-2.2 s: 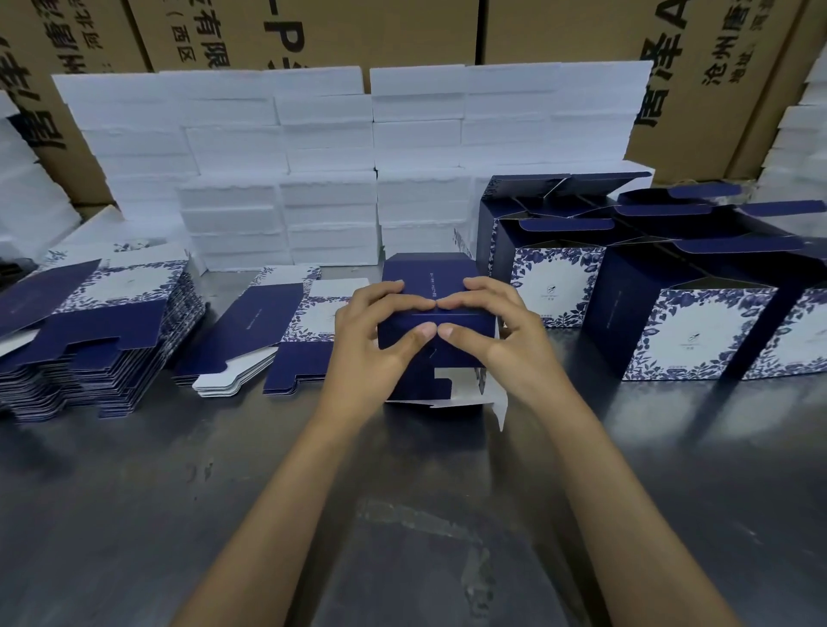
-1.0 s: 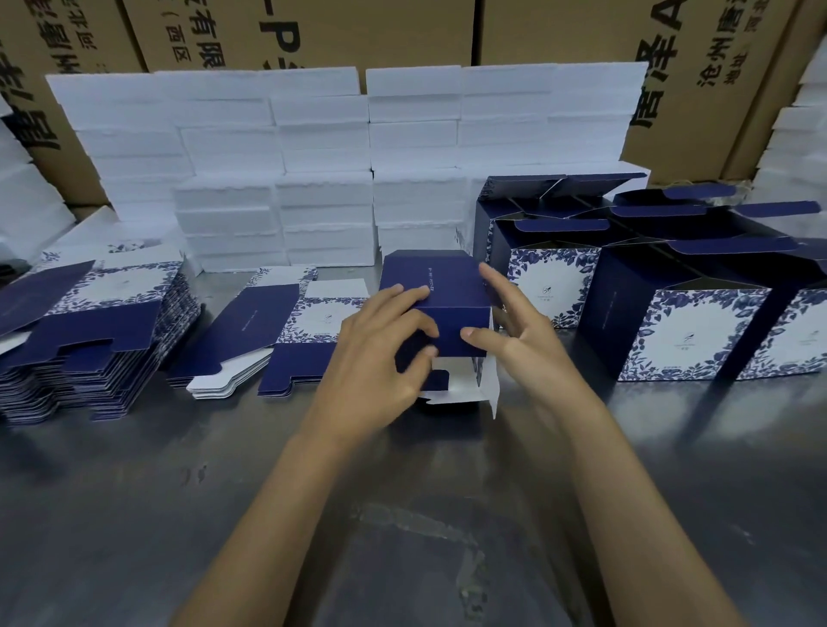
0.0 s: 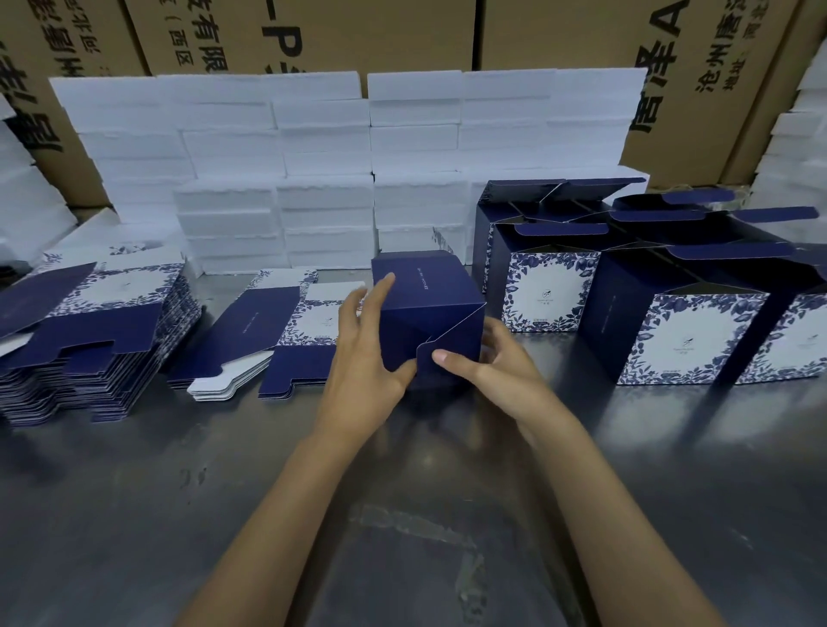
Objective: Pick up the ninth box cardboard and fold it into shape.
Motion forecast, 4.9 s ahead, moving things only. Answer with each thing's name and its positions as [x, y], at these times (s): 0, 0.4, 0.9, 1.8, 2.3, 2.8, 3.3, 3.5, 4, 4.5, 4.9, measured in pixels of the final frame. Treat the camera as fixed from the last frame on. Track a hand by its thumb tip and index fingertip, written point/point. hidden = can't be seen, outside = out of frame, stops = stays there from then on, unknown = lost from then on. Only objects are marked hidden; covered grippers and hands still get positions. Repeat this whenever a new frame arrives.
navy floral cardboard box: [428, 318] [440, 320] [450, 321] [432, 307] [451, 327] [450, 337] [453, 344] [458, 346] [453, 344] [452, 350] [457, 356]
left hand: [416, 361]/[392, 276] [423, 369]/[405, 288] [430, 370]/[417, 288] [413, 307]/[372, 287] [428, 322]/[378, 250] [398, 313]/[415, 309] [395, 294]/[415, 294] [402, 293]/[415, 297] [394, 278]/[398, 280] [404, 295]/[401, 278] [412, 298]/[407, 279]
right hand: [435, 355]/[460, 317] [444, 338]/[469, 321] [460, 330]/[485, 321] [496, 315]/[489, 302] [505, 299]/[493, 296] [476, 316]/[486, 280] [487, 324]/[478, 298] [493, 323]/[483, 290] [488, 327]/[481, 275] [505, 281]/[482, 287] [495, 319]/[525, 339]

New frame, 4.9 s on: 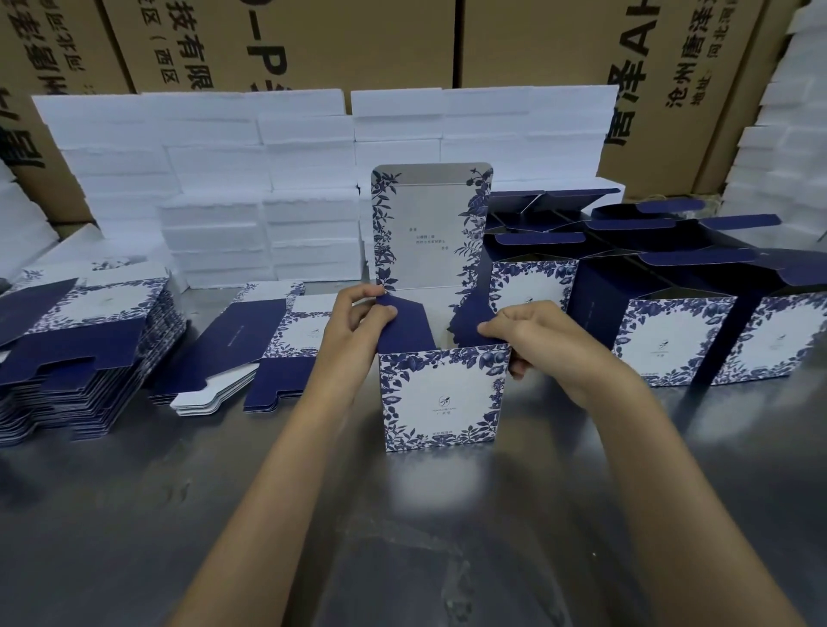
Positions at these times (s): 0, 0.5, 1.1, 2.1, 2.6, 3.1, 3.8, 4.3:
navy floral cardboard box: [441, 363] [443, 368] [442, 376] [453, 383] [451, 384] [450, 384] [451, 379] [460, 376]
left hand: [395, 308]/[390, 289] [392, 315]/[383, 293] [384, 308]/[399, 297] [412, 295]/[417, 301] [387, 289]/[392, 309] [416, 289]/[413, 278] [448, 366]/[449, 348] [433, 371]/[438, 346]
right hand: [477, 327]/[506, 345] [473, 298]/[510, 326] [493, 309]/[464, 299] [460, 295]/[457, 308] [473, 292]/[472, 308] [446, 380]/[442, 335] [455, 370]/[454, 357] [487, 367]/[475, 337]

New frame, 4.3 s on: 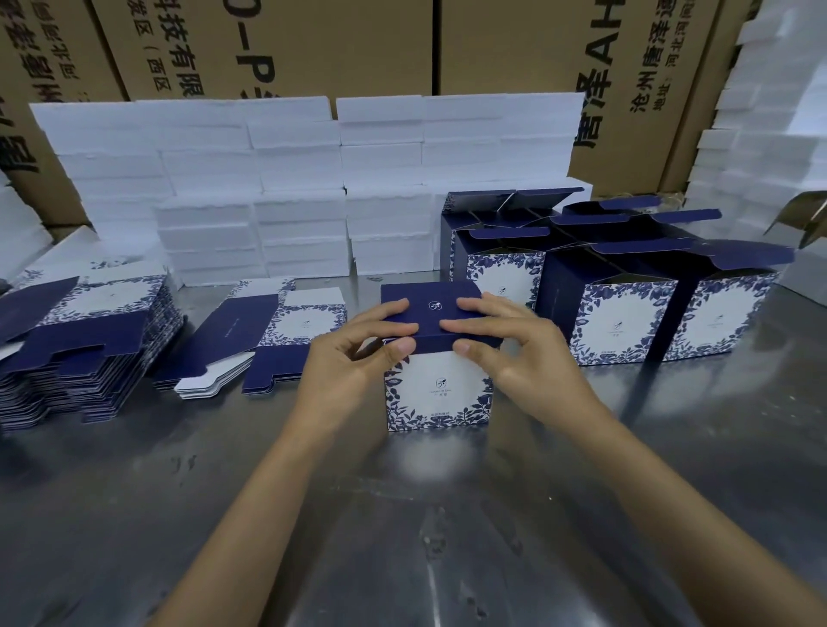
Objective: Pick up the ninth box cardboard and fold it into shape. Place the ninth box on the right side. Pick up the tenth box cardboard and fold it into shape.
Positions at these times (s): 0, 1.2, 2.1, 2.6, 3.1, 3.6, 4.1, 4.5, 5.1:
navy floral cardboard box: [437, 354] [528, 309] [521, 308] stops
navy floral cardboard box: [262, 336] [262, 336] [262, 336] [267, 312] [347, 288] [353, 289] [344, 300] [360, 295] [360, 335]
left hand: [410, 346]/[415, 325] [494, 290]/[499, 269] [265, 341]/[279, 317] [232, 340]/[240, 316] [255, 300]/[289, 296] [272, 293]/[325, 305] [355, 332]/[259, 278] [307, 317]/[297, 305] [289, 310]/[296, 305]
right hand: [458, 343]/[447, 317] [533, 328]/[546, 273] [304, 335]/[350, 343] [337, 296]/[333, 301] [422, 320]/[423, 292] [424, 343]/[406, 331] [429, 309]/[386, 311] [425, 327]/[413, 320] [427, 320]/[410, 321]

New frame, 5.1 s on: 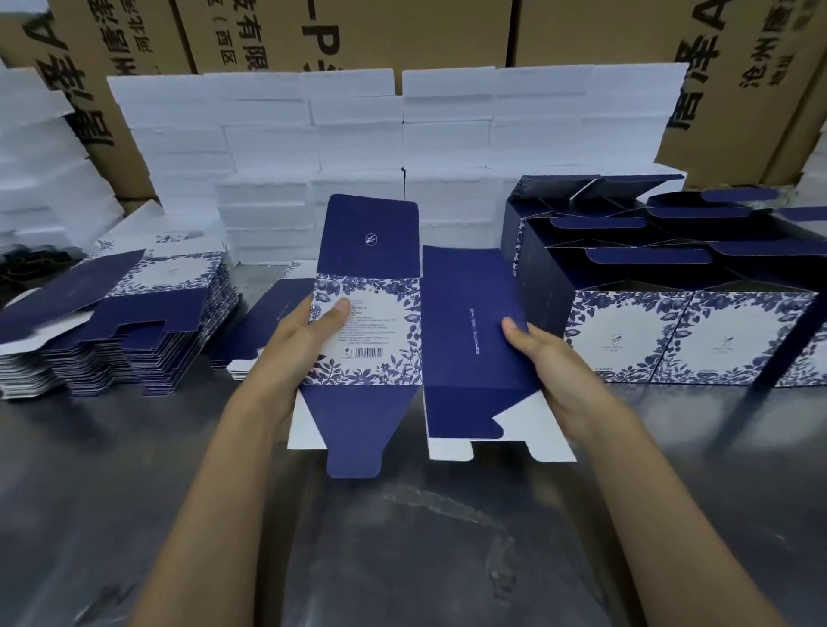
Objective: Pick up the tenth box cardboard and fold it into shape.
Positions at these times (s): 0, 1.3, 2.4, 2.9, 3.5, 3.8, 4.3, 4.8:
navy floral cardboard box: [421, 330] [451, 327] [441, 337] [440, 333] [436, 332] [437, 332] [440, 333] [449, 333]
left hand: [349, 298]/[356, 293] [450, 378]/[438, 283] [450, 340]/[419, 279] [426, 340]/[429, 296] [422, 337]/[431, 295] [425, 337]/[429, 296] [425, 338]/[434, 297] [456, 386]/[444, 288]
right hand: [498, 319]/[477, 319] [526, 316]/[499, 307] [461, 386]/[480, 294] [457, 369]/[484, 356] [470, 379]/[505, 394] [471, 357]/[509, 376] [481, 338]/[508, 355] [461, 339]/[460, 299]

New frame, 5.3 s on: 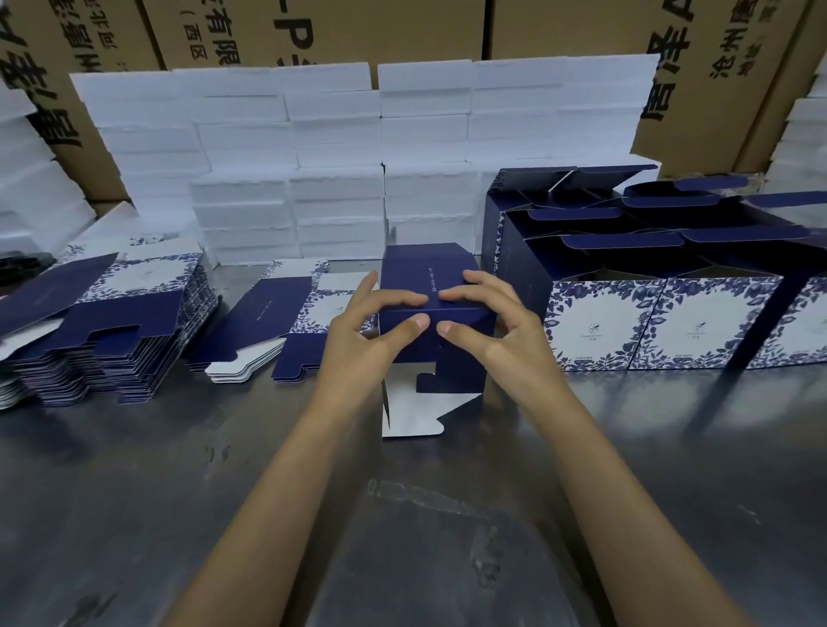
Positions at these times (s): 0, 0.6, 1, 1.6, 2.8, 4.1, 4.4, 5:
navy floral cardboard box: [433, 327] [434, 325] [427, 326] [431, 310] [434, 328] [420, 314] [428, 311] [446, 313]
left hand: [427, 321]/[427, 298] [419, 321]/[419, 302] [394, 310]/[397, 290] [431, 370]/[435, 388] [416, 317]/[419, 296] [423, 352]/[415, 322] [417, 347]/[396, 269] [424, 357]/[404, 277]
right hand: [440, 326]/[441, 294] [449, 318]/[445, 303] [464, 302]/[475, 268] [445, 306]/[458, 262] [440, 326]/[437, 301] [485, 324]/[464, 301] [430, 353]/[459, 306] [453, 326]/[472, 320]

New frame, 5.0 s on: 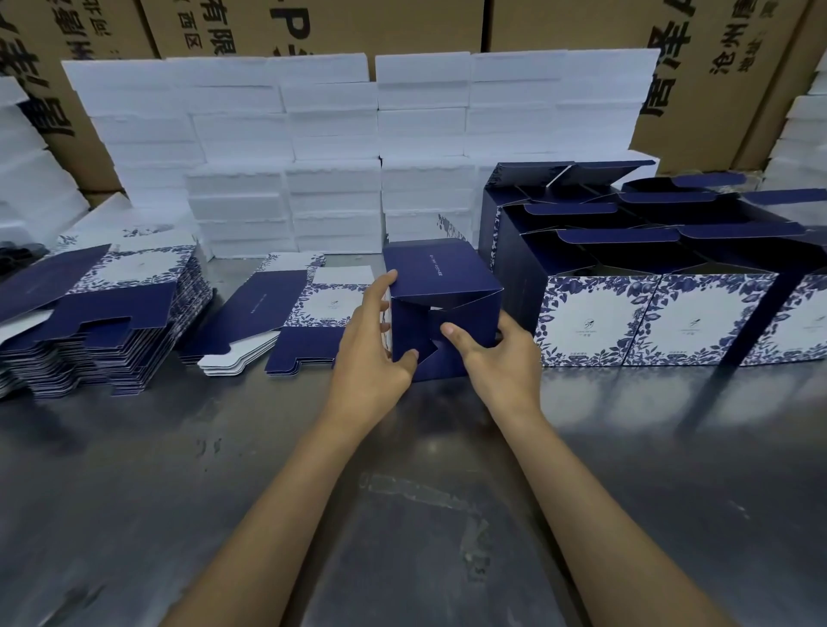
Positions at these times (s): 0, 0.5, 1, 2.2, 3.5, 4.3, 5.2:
navy floral cardboard box: [441, 308] [436, 305] [412, 270] [443, 329] [448, 335] [448, 348] [453, 361]
left hand: [418, 351]/[398, 271] [379, 310]/[380, 274] [417, 296]/[345, 243] [394, 282]/[371, 305] [403, 275]/[397, 268] [408, 291]/[399, 281] [409, 292]/[406, 269]
right hand: [448, 321]/[467, 315] [450, 302]/[458, 310] [481, 318]/[472, 295] [457, 310]/[469, 271] [495, 264]/[489, 288] [491, 293]/[506, 328] [505, 282]/[494, 264]

